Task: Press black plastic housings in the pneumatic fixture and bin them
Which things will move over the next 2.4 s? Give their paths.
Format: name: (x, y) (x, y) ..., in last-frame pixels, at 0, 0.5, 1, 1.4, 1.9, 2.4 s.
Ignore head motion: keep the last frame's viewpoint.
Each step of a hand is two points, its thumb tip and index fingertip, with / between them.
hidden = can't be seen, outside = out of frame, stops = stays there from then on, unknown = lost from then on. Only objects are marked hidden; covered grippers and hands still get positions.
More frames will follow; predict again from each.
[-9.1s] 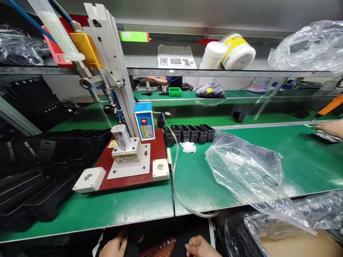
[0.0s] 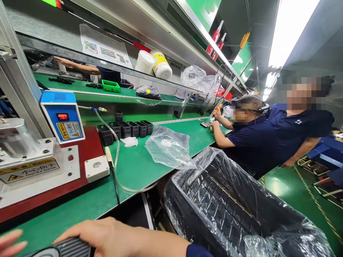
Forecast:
black ribbed plastic housing: (56, 252) (58, 242) (59, 233) (52, 119) (54, 120) (55, 127)

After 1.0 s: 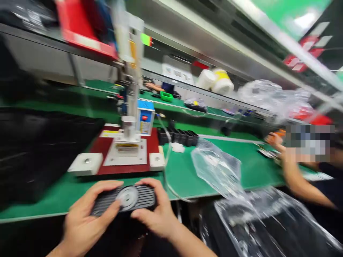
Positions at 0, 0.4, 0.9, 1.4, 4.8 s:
black ribbed plastic housing: (125, 199) (128, 116) (129, 115) (129, 119) (128, 119)
right hand: (127, 221)/(139, 182) (131, 121)/(136, 111) (135, 117)/(136, 113) (135, 119)/(135, 116) (175, 157)/(177, 162)

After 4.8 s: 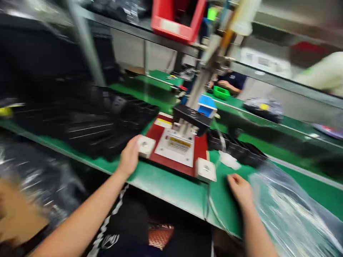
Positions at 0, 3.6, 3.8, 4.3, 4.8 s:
right hand: (228, 176)/(228, 183) (267, 165)/(260, 152) (224, 121)/(218, 115) (192, 119)/(193, 105) (180, 127)/(186, 107)

